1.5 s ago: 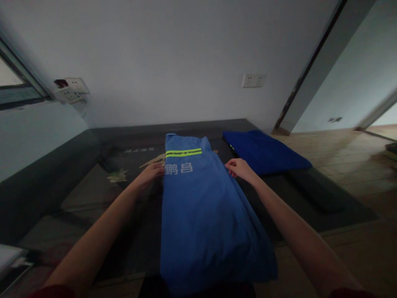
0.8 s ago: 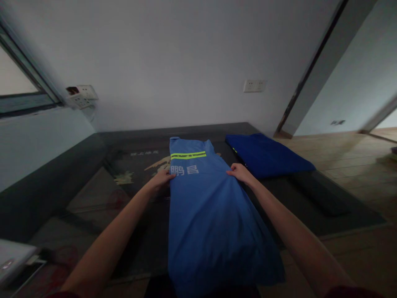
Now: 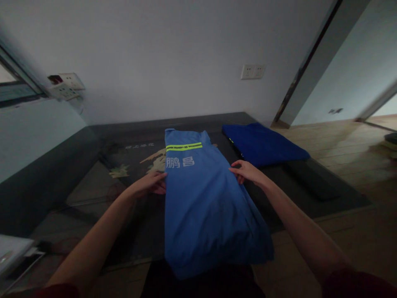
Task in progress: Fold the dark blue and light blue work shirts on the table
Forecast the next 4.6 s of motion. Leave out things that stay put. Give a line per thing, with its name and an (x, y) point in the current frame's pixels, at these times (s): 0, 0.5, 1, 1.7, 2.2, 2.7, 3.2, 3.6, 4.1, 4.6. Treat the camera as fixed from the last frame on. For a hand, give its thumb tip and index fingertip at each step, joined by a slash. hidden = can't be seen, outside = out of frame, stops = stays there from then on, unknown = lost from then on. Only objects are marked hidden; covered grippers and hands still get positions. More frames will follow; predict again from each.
left hand: (171, 174)/(169, 180) (178, 194)/(179, 193) (181, 195)/(178, 192) (176, 236)/(182, 224) (178, 231)/(178, 221) (171, 226)/(160, 203) (197, 209)/(200, 193) (195, 211)/(203, 194) (182, 169)/(184, 161) (185, 166)/(185, 157)

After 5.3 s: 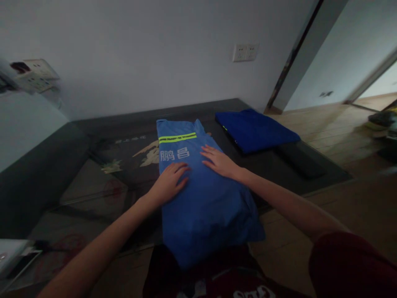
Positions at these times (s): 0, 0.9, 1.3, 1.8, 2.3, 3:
light blue work shirt: (199, 192) (201, 192) (200, 189) (200, 198) (197, 185) (198, 179)
left hand: (187, 178)/(191, 169) (181, 212)/(191, 202) (174, 236)/(197, 230) (176, 245)/(194, 240) (163, 225)/(172, 217) (178, 213)/(178, 199)
right hand: (203, 164)/(200, 154) (225, 187)/(216, 176) (264, 211)/(240, 207) (251, 214)/(234, 218) (248, 206)/(235, 191) (238, 188)/(237, 192)

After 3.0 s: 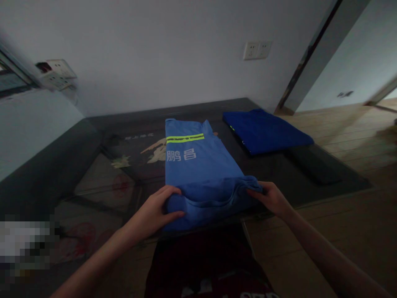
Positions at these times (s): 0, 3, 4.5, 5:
left hand: (182, 211)/(182, 197) (153, 121)/(155, 126) (172, 138)/(173, 136) (173, 136)/(176, 133)
right hand: (244, 190)/(242, 194) (233, 106)/(229, 107) (210, 133)/(211, 130) (209, 125)/(209, 123)

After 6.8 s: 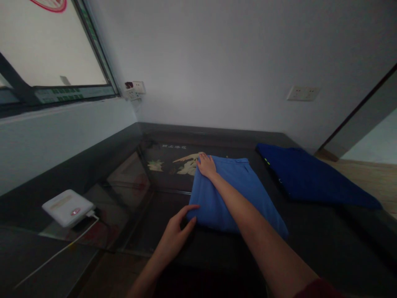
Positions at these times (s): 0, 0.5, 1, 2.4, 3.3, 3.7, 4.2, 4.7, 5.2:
left hand: (195, 217)/(198, 206) (190, 221)/(191, 209) (196, 219)/(199, 207) (201, 200)/(205, 189) (189, 219)/(189, 207) (189, 215)/(188, 206) (186, 217)/(191, 201) (197, 202)/(207, 192) (220, 216)/(220, 194)

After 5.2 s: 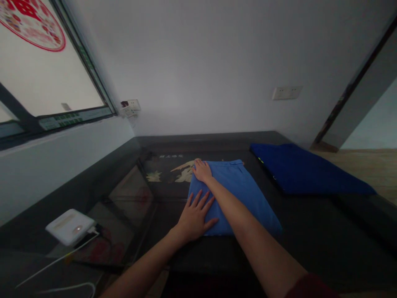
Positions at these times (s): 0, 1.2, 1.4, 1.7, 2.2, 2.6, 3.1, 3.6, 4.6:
left hand: (217, 219)/(215, 198) (208, 193)/(209, 185) (213, 187)/(211, 178) (214, 189)/(212, 179) (200, 201)/(197, 193) (190, 225)/(183, 220) (190, 224)/(185, 218) (191, 222)/(186, 220) (194, 217)/(187, 222)
right hand: (193, 168)/(195, 161) (218, 166)/(211, 163) (232, 213)/(225, 200) (250, 233)/(242, 210) (289, 241)/(290, 240) (273, 229)/(281, 231) (280, 216)/(286, 218) (271, 221)/(276, 212) (275, 227)/(284, 228)

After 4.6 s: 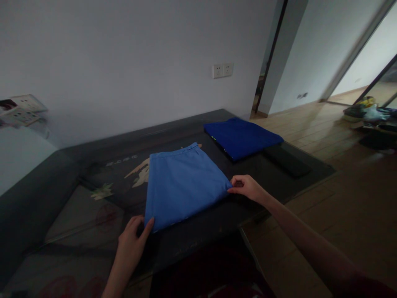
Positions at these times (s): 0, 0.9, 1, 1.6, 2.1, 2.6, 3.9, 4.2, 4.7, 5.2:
light blue work shirt: (183, 185) (185, 187) (184, 187) (185, 196) (182, 199) (183, 199) (183, 199) (184, 199) stops
left hand: (154, 218)/(150, 225) (152, 220)/(150, 225) (151, 221)/(150, 226) (144, 225)/(138, 217) (241, 226)/(237, 199) (249, 241)/(242, 204) (219, 217)/(219, 196) (210, 215)/(214, 199) (167, 165)/(169, 157) (169, 167)/(169, 158)
right hand: (226, 192)/(233, 189) (231, 193)/(234, 193) (232, 194)/(235, 194) (240, 197)/(240, 202) (192, 159)/(190, 155) (188, 160)/(188, 152) (176, 170)/(173, 161) (179, 161)/(177, 155) (190, 162)/(188, 156) (190, 163)/(188, 156)

